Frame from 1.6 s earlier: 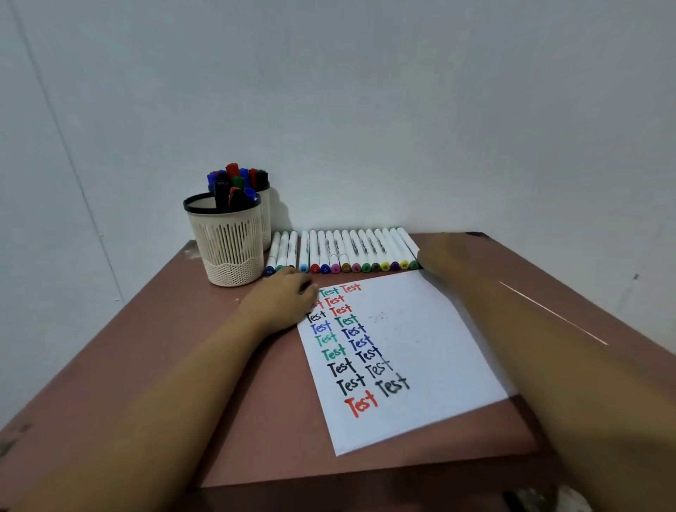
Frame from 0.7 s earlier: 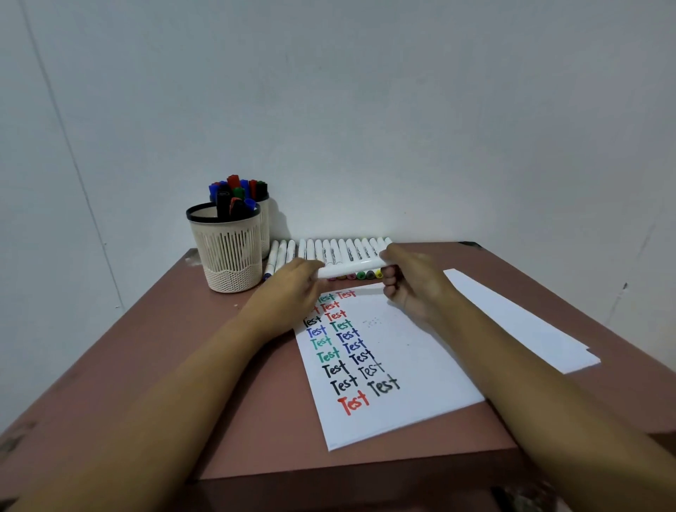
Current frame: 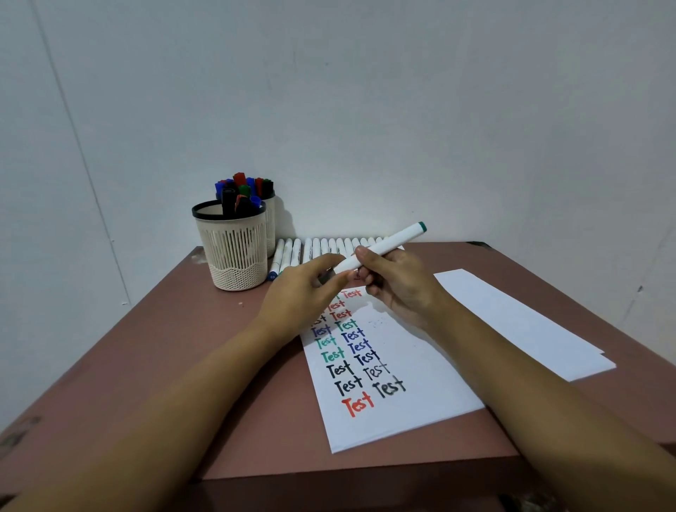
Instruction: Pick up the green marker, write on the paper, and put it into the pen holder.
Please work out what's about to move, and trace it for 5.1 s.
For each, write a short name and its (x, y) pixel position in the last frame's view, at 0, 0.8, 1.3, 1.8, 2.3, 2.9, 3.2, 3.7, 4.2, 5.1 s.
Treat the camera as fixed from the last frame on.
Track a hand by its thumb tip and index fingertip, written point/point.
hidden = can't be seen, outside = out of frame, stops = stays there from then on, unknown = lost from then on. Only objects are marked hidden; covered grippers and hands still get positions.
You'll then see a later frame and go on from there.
white marker with teal-green end: (375, 250) (394, 254) (391, 258) (392, 255) (395, 255) (396, 255) (396, 255) (398, 252) (399, 252) (390, 252)
left hand: (351, 268)/(349, 258) (309, 268)/(303, 248) (314, 275)/(308, 259) (315, 275)/(308, 262) (314, 275)/(308, 263) (314, 275)/(308, 263) (314, 276)/(309, 265) (315, 276)/(309, 264) (316, 275)/(309, 263) (346, 277)/(343, 264)
right hand: (355, 250)/(356, 264) (357, 278)/(365, 280) (355, 280)/(365, 282) (356, 280)/(369, 281) (358, 277)/(371, 281) (358, 277)/(372, 280) (358, 277)/(374, 280) (360, 272)/(377, 276) (362, 274)/(375, 276) (348, 261)/(353, 274)

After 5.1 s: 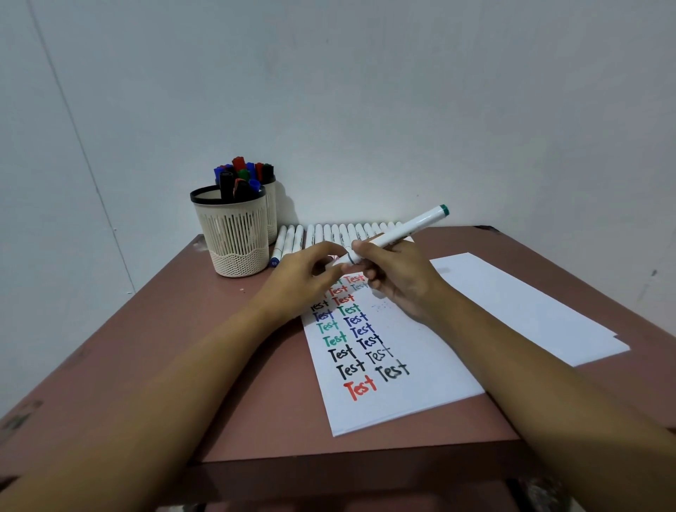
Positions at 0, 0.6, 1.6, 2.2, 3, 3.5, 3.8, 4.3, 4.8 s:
white marker with teal-green end: (393, 235) (388, 240) (238, 125) (205, 188) stops
white marker with green end: hidden hidden (410, 239) (410, 239) (410, 239) (410, 239) (411, 238) (403, 219) (380, 243)
left hand: (348, 261)/(345, 248) (348, 263)/(343, 261) (220, 88)/(216, 89) (195, 158)/(203, 151) (327, 276)/(325, 274) (326, 275)/(321, 278) (326, 274)/(320, 278) (329, 251)/(320, 222) (347, 259)/(344, 250)
right hand: (350, 245)/(355, 258) (350, 245)/(352, 259) (366, 274)/(368, 277) (367, 273)/(369, 278) (370, 272)/(373, 268) (428, 250)/(431, 250) (430, 254)/(430, 256) (446, 221)/(438, 228) (404, 215)/(404, 232)

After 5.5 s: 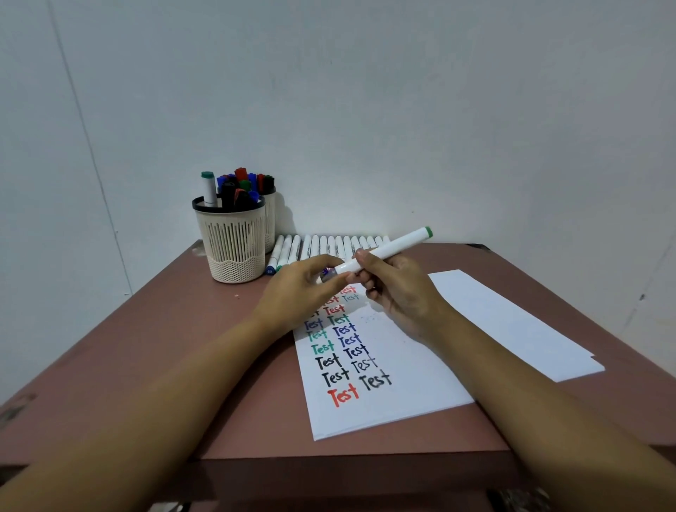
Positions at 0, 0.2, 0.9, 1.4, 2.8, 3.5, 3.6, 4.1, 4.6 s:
white marker with green end: (380, 253) (408, 244) (394, 257) (394, 257) (395, 255) (397, 251) (396, 250) (399, 251) (413, 249)
left hand: (355, 271)/(346, 259) (327, 246)/(324, 255) (313, 267)/(305, 247) (314, 269)/(308, 258) (314, 269)/(309, 259) (315, 270)/(310, 260) (315, 271)/(310, 261) (319, 269)/(321, 257) (339, 274)/(340, 260)
right hand: (357, 251)/(354, 263) (385, 236)/(383, 244) (359, 286)/(364, 284) (359, 286)/(366, 283) (359, 283)/(370, 282) (360, 278)/(370, 277) (362, 277)/(371, 276) (363, 276)/(372, 273) (366, 254)/(369, 257)

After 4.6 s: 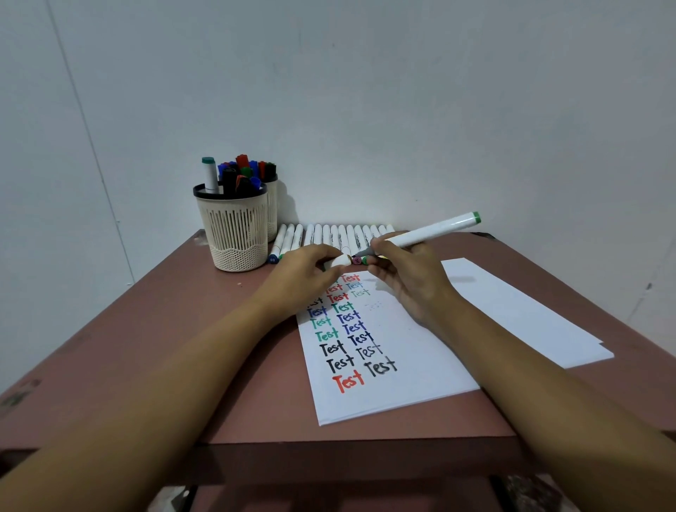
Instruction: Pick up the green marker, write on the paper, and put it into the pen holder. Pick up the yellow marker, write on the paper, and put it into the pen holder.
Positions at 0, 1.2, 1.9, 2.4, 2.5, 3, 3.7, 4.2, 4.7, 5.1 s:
white marker with green end: (418, 235) (382, 239) (222, 101) (213, 166) (217, 173) (220, 175) (225, 178) stops
white marker with yellow end: (395, 233) (395, 233) (395, 233) (395, 233) (395, 233) (395, 233) (395, 233) (402, 232) (357, 253) (364, 243)
left hand: (343, 261)/(343, 248) (346, 249)/(344, 249) (200, 66)/(190, 42) (218, 140)/(214, 129) (221, 143)/(218, 144) (276, 175)/(276, 168) (325, 280)/(321, 268) (323, 279)/(324, 267) (318, 260)/(320, 224) (335, 261)/(335, 250)
right hand: (370, 241)/(374, 244) (383, 222)/(381, 235) (377, 270)/(376, 283) (374, 271)/(370, 274) (374, 271)/(370, 273) (374, 270)/(371, 273) (409, 247)/(410, 260) (419, 247)/(421, 253) (407, 239)/(402, 247) (392, 227)/(390, 238)

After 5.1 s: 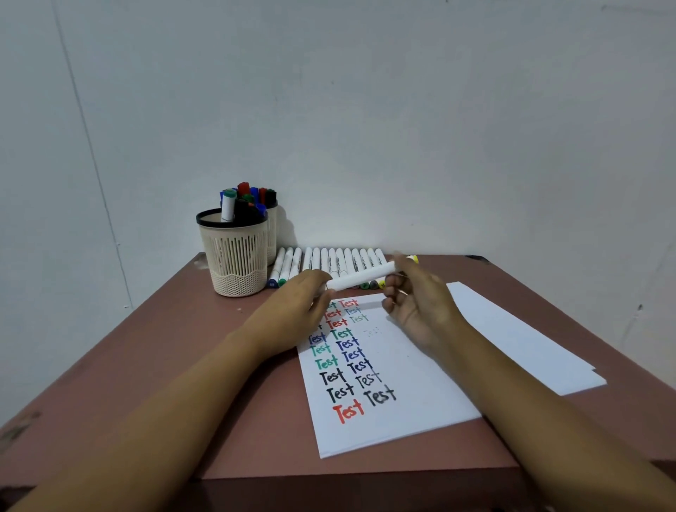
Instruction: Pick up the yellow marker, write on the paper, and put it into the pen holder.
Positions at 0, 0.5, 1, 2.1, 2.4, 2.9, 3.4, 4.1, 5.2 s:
white marker with yellow end: (364, 276) (376, 275) (403, 260) (398, 274) (402, 274) (403, 272) (399, 271) (403, 272) (411, 268)
left hand: (335, 287)/(334, 277) (346, 291)/(341, 277) (338, 277)/(327, 275) (317, 288)/(313, 282) (318, 290)/(313, 284) (318, 291)/(315, 285) stops
right hand: (390, 255)/(388, 265) (358, 270)/(355, 280) (385, 253)/(380, 260) (361, 305)/(369, 301) (363, 303)/(372, 299) (363, 301)/(374, 297) (362, 302)/(373, 298) (365, 300)/(376, 298) (374, 293)/(384, 291)

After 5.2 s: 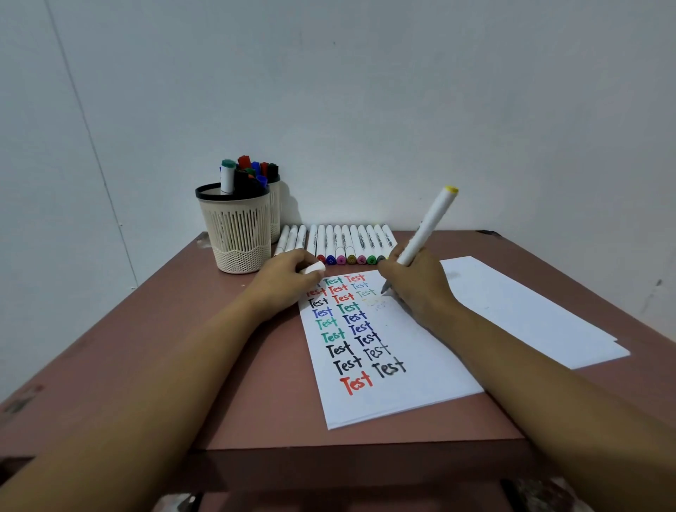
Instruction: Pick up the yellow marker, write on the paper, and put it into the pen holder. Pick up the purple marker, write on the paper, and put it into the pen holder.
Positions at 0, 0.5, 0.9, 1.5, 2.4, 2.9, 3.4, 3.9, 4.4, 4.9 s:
white marker with yellow end: (420, 239) (457, 233) (413, 238) (404, 241) (404, 234) (346, 226) (284, 169) (213, 109) (233, 178) (241, 165)
left hand: (324, 266)/(322, 262) (328, 257)/(330, 241) (340, 260)/(337, 244) (351, 262)/(349, 245) (351, 250)/(348, 269) (318, 221)/(321, 224) (275, 132)/(259, 113) (207, 63)/(194, 42) (229, 137)/(229, 151) (305, 200)/(307, 205)
right hand: (382, 267)/(392, 264) (409, 235)/(411, 245) (370, 241)/(372, 247) (363, 241)/(364, 251) (354, 243)/(360, 255) (430, 218)/(410, 244) (400, 269)/(393, 277) (396, 269)/(393, 274) (394, 270)/(389, 269) (398, 263)/(396, 273)

